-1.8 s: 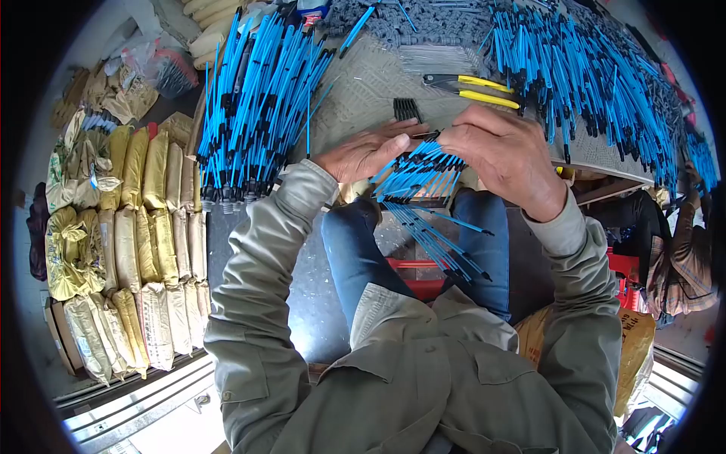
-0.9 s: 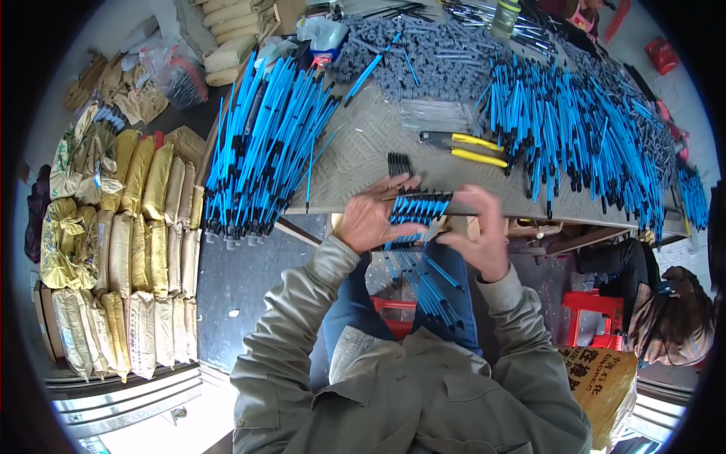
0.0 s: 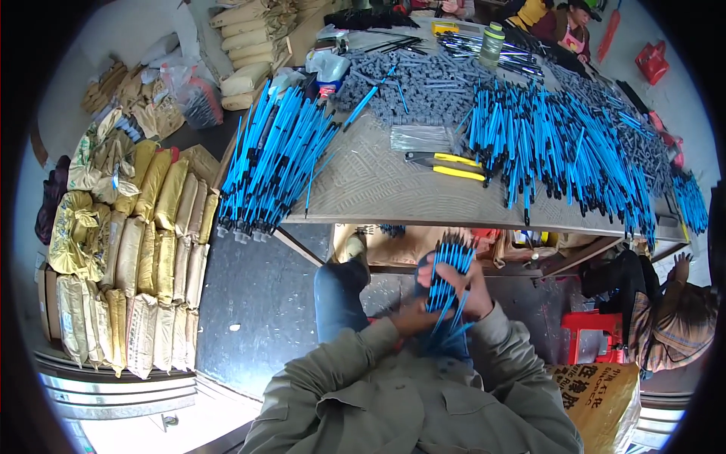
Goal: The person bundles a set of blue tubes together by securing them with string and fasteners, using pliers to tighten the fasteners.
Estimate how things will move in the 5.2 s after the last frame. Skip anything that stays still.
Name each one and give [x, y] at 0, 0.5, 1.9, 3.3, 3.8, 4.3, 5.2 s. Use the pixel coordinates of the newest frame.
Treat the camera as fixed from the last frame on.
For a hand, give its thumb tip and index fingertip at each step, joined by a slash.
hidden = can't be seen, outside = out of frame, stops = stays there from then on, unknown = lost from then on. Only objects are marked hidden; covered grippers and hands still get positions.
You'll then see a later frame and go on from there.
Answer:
bundle of blue tubes with black tips: [447, 284] [444, 286] [430, 300] [433, 298] [437, 304] stops
gray plastic hub fastener: hidden hidden [397, 260] [412, 256] [418, 261] [414, 266] [405, 275]
left hand: [447, 313]/[454, 304] [389, 123]/[382, 122] [377, 248]/[394, 240] [412, 278]/[407, 245] [414, 286]/[412, 251] [419, 289]/[411, 254] [403, 287]/[402, 263]
right hand: [443, 265]/[433, 257] [434, 280]/[424, 276] [418, 298]/[409, 290] [420, 295]/[413, 288] [429, 315]/[423, 290] [426, 307]/[422, 299] [421, 303]/[421, 281]

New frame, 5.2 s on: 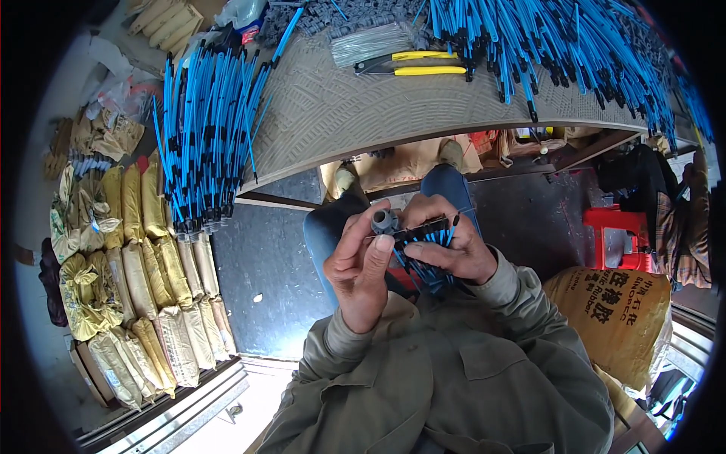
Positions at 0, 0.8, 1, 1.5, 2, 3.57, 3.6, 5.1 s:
bundle of blue tubes with black tips: [429, 252] [436, 256] [443, 262] [452, 264] [448, 256] [445, 259] [445, 259] [496, 203]
gray plastic hub fastener: [385, 222] [395, 239] [405, 237] [412, 240] [405, 232] [417, 232] [416, 232] [518, 138]
left hand: [384, 241]/[378, 207] [387, 257]/[392, 218] [399, 260]/[406, 221] [407, 261]/[407, 223] [396, 249]/[406, 219] [401, 242]/[416, 216] [402, 243]/[416, 217] [408, 208]/[404, 171]
right hand: [414, 254]/[409, 225] [422, 261]/[420, 241] [428, 255]/[424, 226] [434, 266]/[432, 240] [435, 246]/[437, 235] [437, 262]/[438, 232] [437, 261]/[439, 232] [529, 165]/[490, 143]

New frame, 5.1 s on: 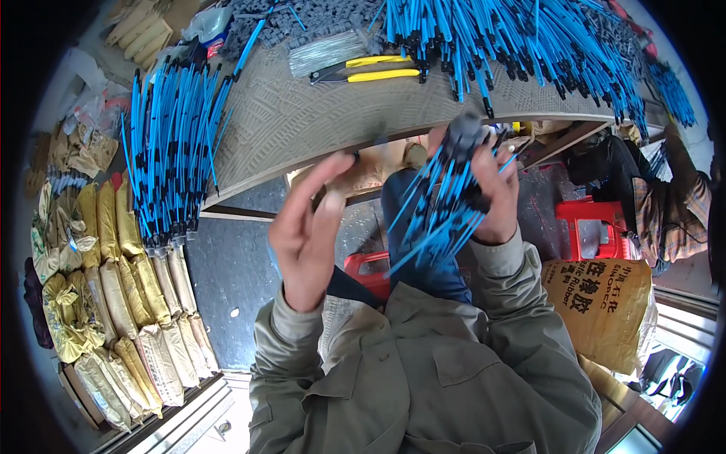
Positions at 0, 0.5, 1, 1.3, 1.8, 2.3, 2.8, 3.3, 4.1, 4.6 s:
bundle of blue tubes with black tips: [446, 199] [459, 201] [437, 204] [430, 211] [411, 233] [388, 248] [388, 244] [391, 239] [394, 256] [397, 232]
gray plastic hub fastener: [465, 131] [491, 133] [443, 145] [421, 156] [384, 187] [347, 205] [340, 204] [353, 202] [354, 217] [363, 171]
left hand: [354, 211]/[349, 173] [421, 238]/[421, 224] [393, 266]/[392, 261] [372, 222]/[371, 195] [399, 209]/[384, 171] [361, 223]/[348, 186] [349, 219]/[338, 190] [362, 217]/[350, 187] [373, 230]/[358, 196] [380, 186]/[372, 162]
right hand: [477, 157]/[438, 139] [504, 150]/[478, 145] [458, 159]/[438, 143] [434, 165]/[419, 149] [393, 210]/[394, 198] [367, 235]/[384, 222] [366, 229]/[374, 213] [383, 228]/[388, 205] [377, 247]/[373, 207] [384, 301]/[377, 274]

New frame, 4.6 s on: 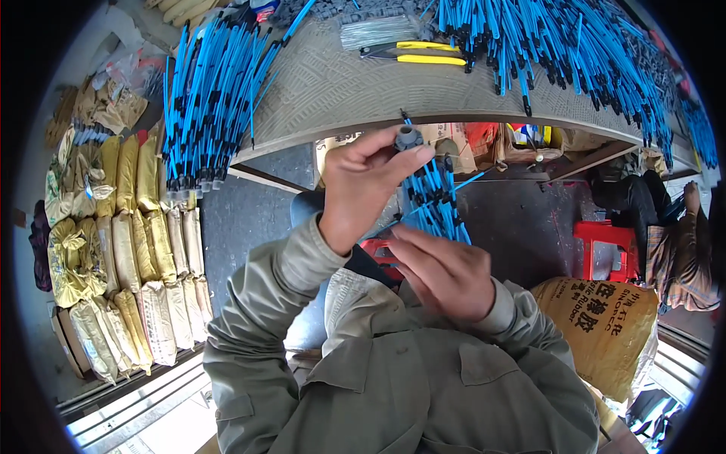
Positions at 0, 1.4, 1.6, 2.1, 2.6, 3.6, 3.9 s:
bundle of blue tubes with black tips: [433, 202] [421, 173] [412, 225] [438, 199] [428, 198] [415, 200] [423, 204]
gray plastic hub fastener: [408, 140] [406, 121] [407, 123] [414, 125] [381, 139] [378, 166] [380, 170]
left hand: [423, 156]/[418, 134] [423, 133]/[421, 127] [419, 136]/[417, 125] [427, 137]/[426, 122] [393, 153]/[393, 132] [394, 185]/[390, 154] [398, 188]/[388, 156]
right hand: [408, 273]/[408, 240] [390, 225]/[365, 206] [393, 182]/[375, 165] [422, 124]/[410, 110] [400, 292]/[382, 283] [436, 192]/[431, 187] [453, 192]/[443, 189]

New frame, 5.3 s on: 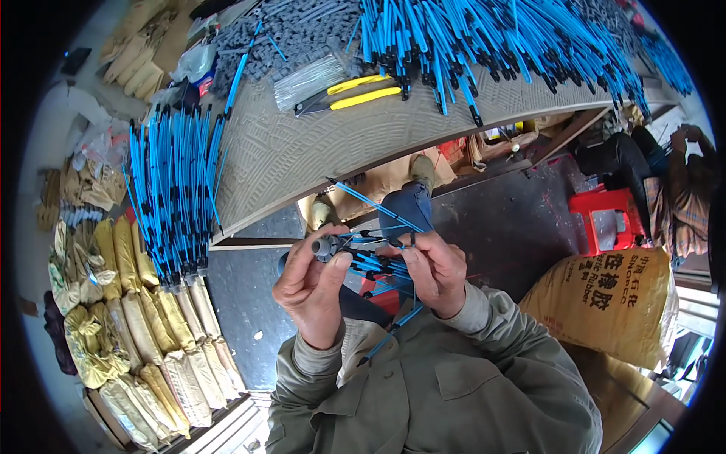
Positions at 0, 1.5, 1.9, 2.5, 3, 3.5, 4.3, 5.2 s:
bundle of blue tubes with black tips: [383, 263] [386, 262] [373, 264] [373, 277] [370, 279] [363, 275] [365, 271] [370, 283]
gray plastic hub fastener: [326, 247] [338, 244] [328, 245] [332, 255] [333, 264] [318, 261] [319, 256] [329, 268]
left hand: [350, 257]/[332, 231] [358, 256]/[341, 228] [347, 258]/[334, 230] [351, 267]/[334, 236] [355, 274]/[339, 244] [337, 272]/[324, 241] [333, 271]/[326, 239] [336, 277]/[337, 241]
right hand: [405, 249]/[401, 239] [409, 247]/[406, 237] [388, 252]/[384, 238] [376, 265]/[372, 246] [379, 281]/[373, 255] [371, 281]/[354, 249] [370, 258]/[361, 239] [377, 274]/[354, 261]

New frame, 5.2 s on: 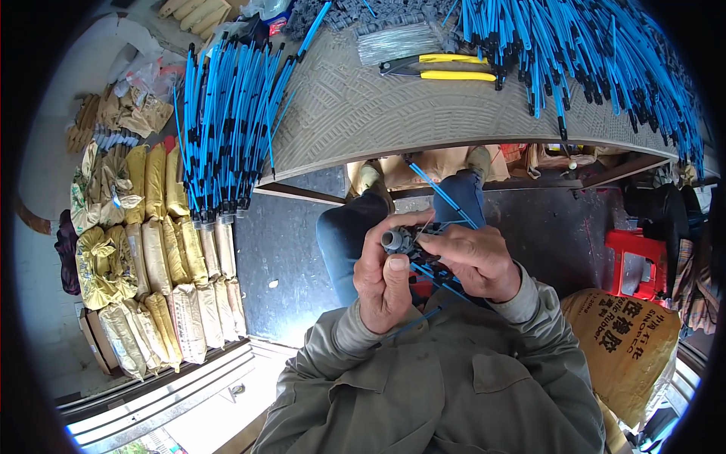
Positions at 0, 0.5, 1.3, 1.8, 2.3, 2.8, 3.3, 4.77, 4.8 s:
bundle of blue tubes with black tips: [433, 266] [434, 272] [433, 281] [434, 267] [444, 271] [441, 270] [425, 259] [457, 289] [457, 290]
gray plastic hub fastener: [396, 241] [395, 250] [387, 255] [395, 240] [411, 228] [414, 229] [383, 234] [402, 288] [400, 288]
left hand: [404, 252]/[409, 214] [413, 273]/[410, 224] [396, 271]/[399, 231] [414, 239]/[405, 219] [426, 228]/[420, 212] [428, 229]/[422, 213] [390, 246]/[404, 217] [438, 296]/[428, 274] [438, 299]/[427, 275]
right hand: [438, 257]/[423, 239] [437, 269]/[421, 249] [426, 262]/[432, 255] [438, 243]/[442, 238] [450, 223]/[455, 228] [448, 226]/[447, 222] [443, 252]/[438, 234] [449, 280]/[445, 265] [447, 283]/[444, 268]

